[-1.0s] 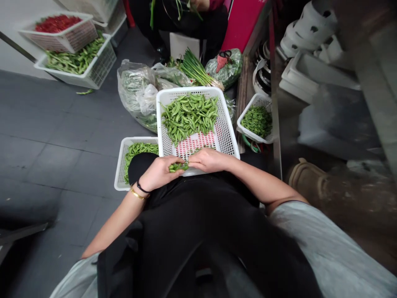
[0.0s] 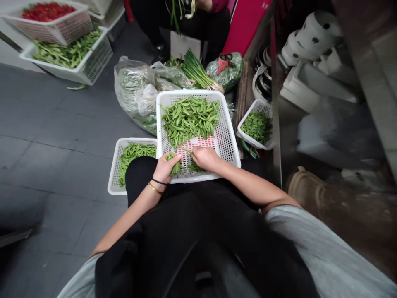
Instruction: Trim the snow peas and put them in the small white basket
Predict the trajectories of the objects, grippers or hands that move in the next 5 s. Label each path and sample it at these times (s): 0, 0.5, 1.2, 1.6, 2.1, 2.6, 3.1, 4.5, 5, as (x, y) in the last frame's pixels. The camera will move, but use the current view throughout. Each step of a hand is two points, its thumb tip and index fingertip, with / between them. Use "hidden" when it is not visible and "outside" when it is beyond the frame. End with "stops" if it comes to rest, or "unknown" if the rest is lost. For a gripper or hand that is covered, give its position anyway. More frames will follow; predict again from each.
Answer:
handful of green snow peas: (174, 163) (173, 167) (178, 177) (180, 174) (107, 150) hidden hidden hidden hidden
handful of green snow peas: hidden hidden hidden hidden hidden hidden (180, 195) (181, 156) (179, 157)
left hand: (183, 155)/(178, 158) (182, 160)/(177, 159) (186, 173)/(185, 170) (193, 180)/(188, 174) (123, 145)/(116, 146) unknown
right hand: (193, 154)/(194, 153) (201, 172)/(202, 162) (206, 156)/(203, 150) (188, 171)/(194, 175) (198, 155)/(200, 150) (186, 141)/(189, 145) (192, 176)/(195, 180) (189, 154)/(191, 159) (175, 145)/(180, 150)

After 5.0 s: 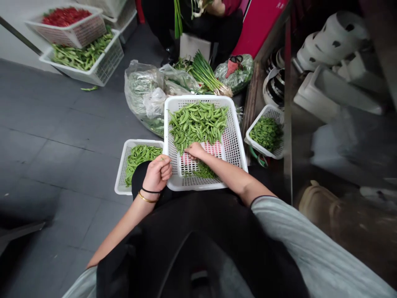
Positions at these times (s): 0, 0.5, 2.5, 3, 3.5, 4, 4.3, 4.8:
handful of green snow peas: (187, 165) (185, 166) hidden (184, 169) (185, 177) (188, 189) (175, 174) (174, 176)
left hand: (170, 160)/(168, 162) (194, 165)/(189, 169) (186, 169)/(182, 171) (194, 167)/(189, 169) (196, 178)/(197, 175) (197, 185)/(198, 186) (185, 172)/(186, 172) (184, 169)/(184, 166)
right hand: (182, 151)/(187, 155) (196, 176)/(199, 173) unknown

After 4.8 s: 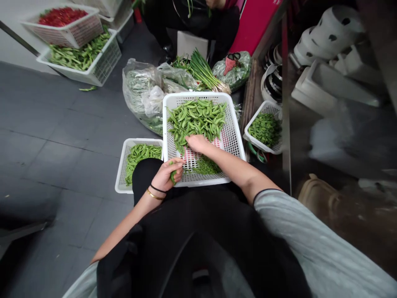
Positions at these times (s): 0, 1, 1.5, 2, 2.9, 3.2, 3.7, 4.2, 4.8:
handful of green snow peas: (172, 172) (181, 176) (183, 183) (187, 183) (177, 173) (188, 187) (188, 184) (176, 173) (173, 172)
left hand: (182, 165)/(183, 162) (193, 167)/(186, 169) (196, 179)/(197, 176) (196, 182)/(193, 182) (188, 164)/(186, 166) (200, 180)/(200, 182) (196, 175)/(195, 177) (189, 169)/(186, 169) (183, 166)/(181, 171)
right hand: (190, 143)/(190, 140) (202, 176)/(200, 174) (216, 160)/(214, 161) (199, 177)/(200, 181) (195, 172)/(197, 174) (200, 176)/(201, 179) (201, 176)/(204, 179) (199, 175)/(198, 174) (201, 165)/(203, 167)

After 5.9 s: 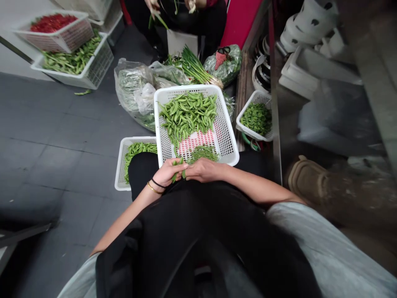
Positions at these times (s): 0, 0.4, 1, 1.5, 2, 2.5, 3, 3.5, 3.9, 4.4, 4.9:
handful of green snow peas: (177, 171) (174, 174) (178, 174) (166, 164) (173, 153) (178, 161) (169, 157) (169, 160) (155, 164) (153, 160) (178, 154)
left hand: (189, 166)/(181, 169) (184, 172)/(179, 174) (190, 173)/(184, 176) (167, 152)/(171, 154) (187, 153)/(185, 151) (190, 158)/(186, 158) (178, 148)/(173, 151) (183, 154)/(178, 156) (163, 157)/(167, 154) (165, 151)/(162, 154) (190, 156)/(187, 155)
right hand: (188, 177)/(188, 179) (200, 156)/(196, 148) (187, 172)/(190, 174) (207, 147)/(208, 144) (194, 151)/(198, 152) (189, 158)/(197, 157) (192, 144)/(195, 146) (185, 168)/(191, 170) (203, 157)/(206, 157) (178, 154)/(182, 154) (190, 149)/(190, 152)

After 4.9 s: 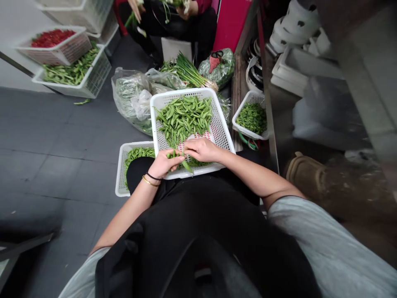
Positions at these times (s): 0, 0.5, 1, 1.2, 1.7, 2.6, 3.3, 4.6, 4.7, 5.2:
handful of green snow peas: (174, 156) (169, 158) (161, 152) (166, 157) (154, 153) (159, 164) (167, 164) (149, 154) (153, 155) (157, 161)
left hand: (186, 158)/(183, 157) (181, 152)/(178, 155) (171, 147)/(169, 148) (177, 155)/(175, 155) (164, 149)/(163, 151) (168, 153)/(164, 161) (178, 156)/(175, 159) (153, 147)/(155, 147) (156, 149)/(157, 145) (167, 155)/(165, 157)
right hand: (186, 151)/(186, 154) (184, 149)/(185, 151) (186, 151)/(186, 151) (186, 146)/(190, 153) (191, 154)/(196, 155) (191, 137)/(193, 138) (178, 169)/(181, 169) (196, 155)/(196, 153) (193, 146)/(194, 145) (191, 145)/(193, 143)

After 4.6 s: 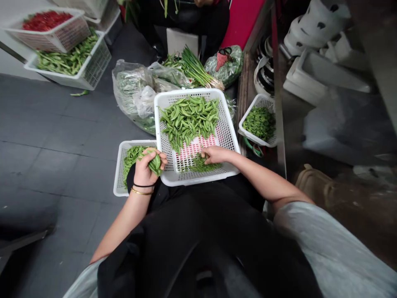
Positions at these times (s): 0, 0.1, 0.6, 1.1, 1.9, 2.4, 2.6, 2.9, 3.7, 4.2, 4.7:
handful of green snow peas: (154, 161) (158, 163) (162, 169) (164, 170) (168, 170) (166, 169) (164, 171) (160, 165) (163, 171) (164, 173) (167, 174)
left hand: (159, 154)/(160, 153) (162, 157)/(162, 151) (173, 163)/(170, 165) (176, 163)/(175, 160) (180, 162)/(177, 163) (179, 169)/(178, 166) (181, 180)/(181, 172) (173, 163)/(169, 161) (171, 166)/(171, 165) (172, 167)/(172, 165) (177, 168)/(175, 168)
right hand: (201, 161)/(202, 158) (197, 150)/(199, 149) (195, 148)/(197, 146) (189, 152)/(192, 154) (198, 154)/(199, 157) (189, 160)/(194, 166) (190, 175)/(197, 178) (189, 163)/(194, 167) (191, 136)/(188, 131) (203, 150)/(200, 149) (206, 153)/(206, 150)

